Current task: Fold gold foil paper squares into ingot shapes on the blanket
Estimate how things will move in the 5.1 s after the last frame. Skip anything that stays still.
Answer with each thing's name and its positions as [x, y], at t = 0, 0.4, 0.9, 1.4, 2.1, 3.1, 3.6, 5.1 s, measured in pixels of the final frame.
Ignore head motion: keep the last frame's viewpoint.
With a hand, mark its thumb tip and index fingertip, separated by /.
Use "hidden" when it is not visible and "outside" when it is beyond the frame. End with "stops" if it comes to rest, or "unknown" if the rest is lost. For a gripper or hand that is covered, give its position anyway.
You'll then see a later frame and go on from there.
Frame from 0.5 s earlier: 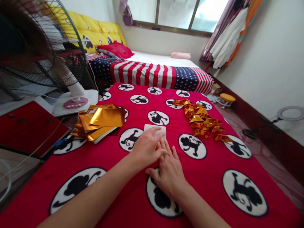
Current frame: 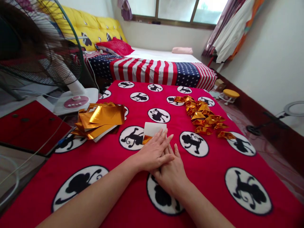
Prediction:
gold foil paper sheet with white back: [154, 132] [158, 134] [157, 135] [158, 135] [160, 129] [156, 126] [161, 126] [156, 138]
left hand: [175, 159]/[174, 136] [159, 143]/[157, 129] [154, 139]/[154, 127] [154, 140]/[155, 128] [152, 131]/[147, 115] [149, 125]/[147, 117] [149, 127]/[150, 121] [153, 134]/[154, 126]
right hand: [152, 164]/[154, 142] [147, 166]/[158, 141] [149, 159]/[162, 137] [165, 133]/[168, 127] [163, 133]/[173, 122] [160, 138]/[163, 127] [173, 128]/[173, 129] [162, 135]/[163, 129]

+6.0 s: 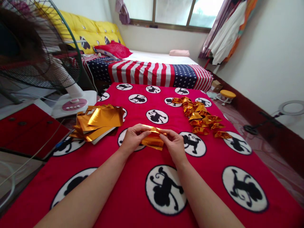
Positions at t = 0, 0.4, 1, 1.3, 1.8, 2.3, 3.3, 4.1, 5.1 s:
right hand: [160, 135]/[159, 131] [158, 135]/[157, 133] [162, 133]/[163, 134] [164, 133]/[165, 132] [164, 133]/[170, 130] [164, 133]/[168, 130] [164, 132]/[167, 131] [164, 132]/[167, 131] [164, 133]/[166, 135]

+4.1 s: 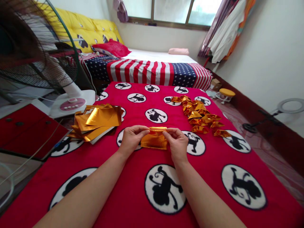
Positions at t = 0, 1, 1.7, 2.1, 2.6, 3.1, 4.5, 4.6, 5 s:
gold foil paper sheet with white back: [155, 138] [154, 138] [153, 140] [154, 141] [151, 145] [153, 144] [148, 145] [149, 145] [152, 143]
left hand: [151, 132]/[149, 130] [149, 130]/[148, 131] [153, 133]/[153, 134] [153, 133]/[153, 135] [154, 135]/[154, 138] [150, 132]/[149, 134] [150, 133]/[149, 134] [151, 134]/[150, 134] [153, 136]/[152, 132]
right hand: [164, 131]/[166, 130] [164, 132]/[165, 134] [163, 133]/[164, 135] [162, 133]/[163, 135] [157, 136]/[156, 136] [160, 135]/[159, 139] [153, 137]/[154, 135] [153, 137]/[155, 138] [154, 137]/[155, 138]

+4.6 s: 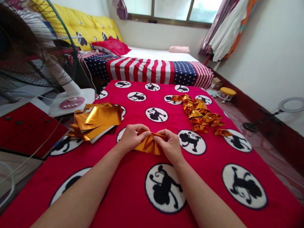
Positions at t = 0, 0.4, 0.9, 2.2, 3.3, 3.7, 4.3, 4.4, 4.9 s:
gold foil paper sheet with white back: [150, 144] [152, 142] [151, 145] [151, 144] [154, 150] [154, 150] [155, 149] [157, 148] [155, 150]
left hand: [151, 133]/[150, 134] [153, 136]/[152, 131] [154, 138]/[152, 137] [151, 136]/[148, 129] [153, 136]/[155, 138] [152, 139]/[154, 139] [146, 134]/[148, 135] [143, 131]/[146, 132] [153, 134]/[152, 137]
right hand: [154, 136]/[155, 137] [154, 136]/[156, 137] [154, 139]/[155, 141] [155, 138]/[156, 142] [155, 138]/[156, 142] [154, 140]/[155, 144] [158, 138]/[158, 142] [160, 137]/[161, 141] [157, 137]/[158, 141]

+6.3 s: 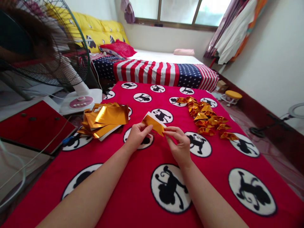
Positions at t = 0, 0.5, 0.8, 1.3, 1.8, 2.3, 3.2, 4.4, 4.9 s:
gold foil paper sheet with white back: [155, 124] [154, 146] [161, 141] [162, 137] [162, 134] [162, 135] [162, 134] [162, 135] [163, 139]
left hand: [155, 125]/[154, 128] [157, 139]/[153, 143] [159, 135]/[160, 130] [157, 133]/[157, 131] [156, 135]/[158, 128] [156, 130]/[158, 129] [158, 134]/[157, 129] [157, 132]/[156, 130] [160, 135]/[158, 136]
right hand: [167, 135]/[163, 133] [170, 131]/[169, 125] [168, 132]/[169, 128] [172, 131]/[171, 130] [172, 133]/[171, 128] [172, 130]/[170, 130] [171, 131]/[170, 129] [171, 131]/[171, 127] [171, 131]/[169, 134]

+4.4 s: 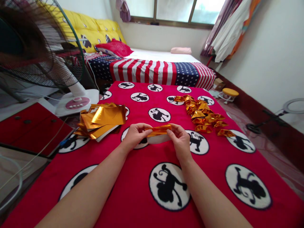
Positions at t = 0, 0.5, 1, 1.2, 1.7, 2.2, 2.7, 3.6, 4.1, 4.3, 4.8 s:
gold foil paper sheet with white back: [159, 134] [161, 138] [160, 124] [161, 128] [158, 129] [150, 126] [148, 125] [153, 128] [154, 128] [153, 128] [154, 139]
left hand: [155, 131]/[153, 129] [157, 135]/[155, 135] [157, 131]/[150, 129] [161, 134]/[156, 129] [155, 130]/[152, 130] [143, 124]/[145, 126] [141, 124]/[142, 125] [144, 121]/[146, 129] [145, 124]/[146, 130] [145, 125]/[146, 130] [148, 130]/[148, 132]
right hand: [168, 130]/[169, 126] [168, 130]/[166, 133] [167, 129]/[169, 124] [167, 131]/[168, 127] [164, 132]/[168, 124] [168, 134]/[166, 127] [164, 133]/[164, 128] [163, 132]/[161, 132] [162, 132]/[160, 132] [162, 132]/[160, 131] [165, 131]/[164, 124]

